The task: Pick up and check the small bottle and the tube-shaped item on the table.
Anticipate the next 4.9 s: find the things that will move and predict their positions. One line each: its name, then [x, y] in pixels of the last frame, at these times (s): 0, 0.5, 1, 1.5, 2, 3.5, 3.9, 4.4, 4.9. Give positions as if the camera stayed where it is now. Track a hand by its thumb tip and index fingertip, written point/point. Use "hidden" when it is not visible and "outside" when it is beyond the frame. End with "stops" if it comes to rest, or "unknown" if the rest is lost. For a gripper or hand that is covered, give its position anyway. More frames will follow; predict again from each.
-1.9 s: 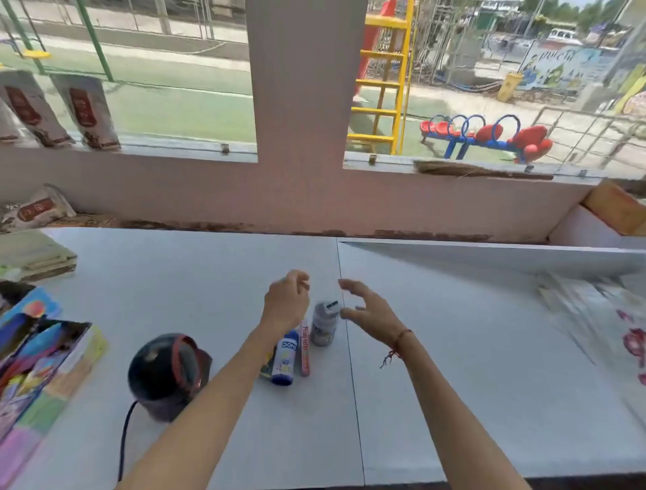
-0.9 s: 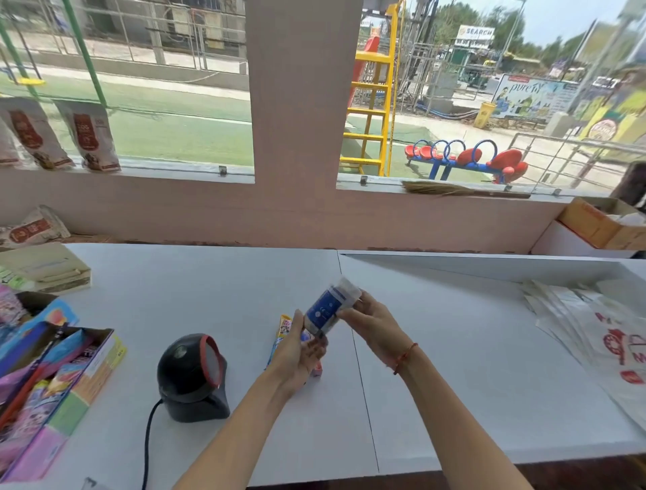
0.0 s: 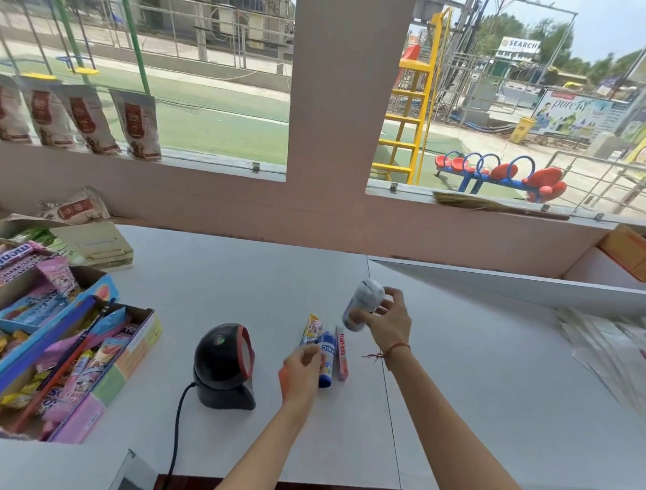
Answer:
small white bottle with blue label: [362, 305] [374, 313] stops
blue-capped tube-shaped bottle: [326, 360] [326, 360] [326, 360] [326, 360] [326, 360] [296, 336] [285, 332] [363, 327] [359, 342]
pink Fruit-tella candy pack: [342, 354] [357, 341] [325, 351] [291, 342] [288, 327] [348, 321] stops
left hand: [317, 354]/[321, 349] [349, 349]/[350, 365] [328, 369]/[322, 358] [289, 376]/[283, 369] [292, 356]/[286, 352] [284, 358]/[297, 349] [275, 357]/[286, 347] [311, 359]/[292, 345] [297, 358]/[311, 358]
right hand: [352, 311]/[378, 292] [383, 340]/[387, 338] [334, 341]/[325, 339] [295, 332]/[287, 324] [292, 316]/[286, 306] [286, 324]/[298, 315] [265, 313]/[295, 312] [350, 334]/[372, 320] [357, 341]/[368, 331]

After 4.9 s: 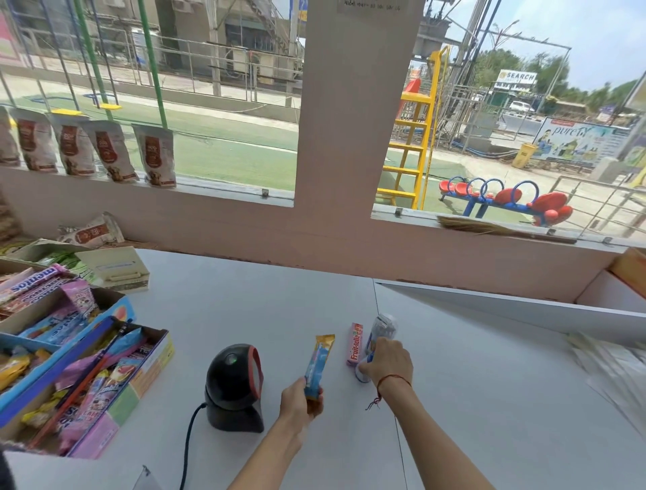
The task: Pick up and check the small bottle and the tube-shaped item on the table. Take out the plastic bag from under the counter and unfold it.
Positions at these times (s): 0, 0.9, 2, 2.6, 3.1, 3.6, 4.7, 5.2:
yellow and blue snack bar: [318, 368] [299, 353] [327, 355] stops
white plastic bag with red print: hidden hidden hidden outside outside outside [424, 248] [402, 243]
left hand: [304, 381]/[319, 381] [284, 393]/[299, 385] outside outside outside outside [384, 211]/[379, 217] [365, 197]/[373, 204]
right hand: [364, 363]/[375, 353] [292, 334]/[300, 333] outside outside outside outside/[431, 486] [458, 187]/[437, 185] [435, 185]/[406, 177]

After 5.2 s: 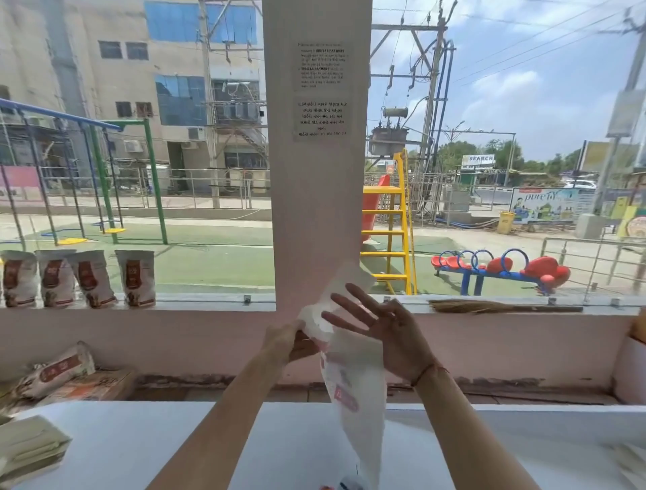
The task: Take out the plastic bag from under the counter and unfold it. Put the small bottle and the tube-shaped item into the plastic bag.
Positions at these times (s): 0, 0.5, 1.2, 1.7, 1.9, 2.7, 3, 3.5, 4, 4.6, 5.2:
small white bottle with blue label: hidden hidden hidden hidden hidden outside [338, 452] [326, 425] stops
blue-capped tube-shaped bottle: outside outside outside outside outside outside outside outside outside [296, 466] [284, 487]
yellow and blue snack bar: outside outside outside outside outside outside outside outside outside outside [282, 470]
white plastic bag with red print: [353, 374] [340, 368] [339, 341] [348, 344] [359, 347] [337, 415] [304, 430] [291, 435] [302, 444] [295, 447] [293, 445]
left hand: [303, 323]/[315, 329] [320, 322]/[324, 328] [261, 321]/[256, 321] [328, 321]/[317, 298] [331, 314]/[336, 305] [303, 393]/[308, 391] [290, 409]/[296, 412] [270, 423]/[270, 400] [286, 444]/[280, 409] [272, 453]/[266, 420] [257, 458]/[254, 429]
right hand: [366, 309]/[340, 298] [320, 329]/[325, 325] [391, 311]/[389, 311] [369, 302]/[365, 297] [365, 302]/[363, 297] outside/[334, 483] [335, 458]/[339, 425] [331, 418]/[327, 402] outside [311, 435]/[305, 435] [295, 467]/[292, 457]

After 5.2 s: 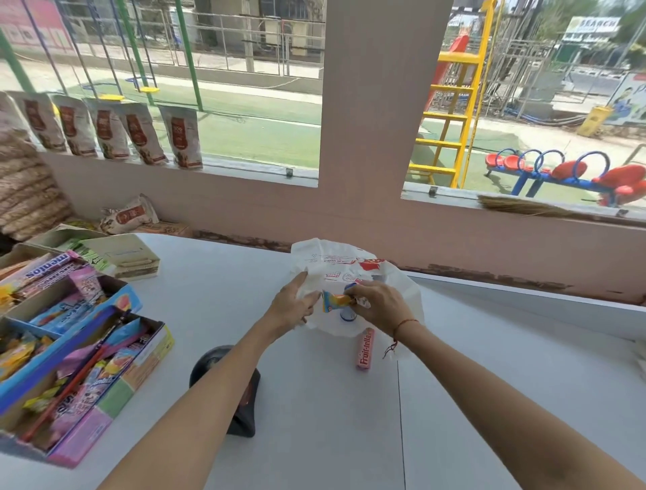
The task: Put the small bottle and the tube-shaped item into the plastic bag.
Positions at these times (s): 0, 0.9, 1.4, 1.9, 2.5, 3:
pink Fruit-tella candy pack: [365, 348] [366, 357] [343, 289] [354, 292] hidden hidden
yellow and blue snack bar: [342, 300] [325, 309] [325, 309] hidden hidden hidden
white plastic bag with red print: [350, 286] [357, 292] [353, 288] [360, 285] [355, 236] [373, 222]
left hand: [319, 289]/[315, 270] [322, 286]/[316, 267] [323, 286]/[311, 267] [354, 284]/[337, 261] [363, 39]/[338, 69] [367, 119]/[352, 137]
right hand: [350, 302]/[346, 295] [369, 353]/[349, 350] [357, 284]/[358, 290] [414, 286]/[414, 294] [443, 84]/[450, 81] [446, 159]/[451, 157]

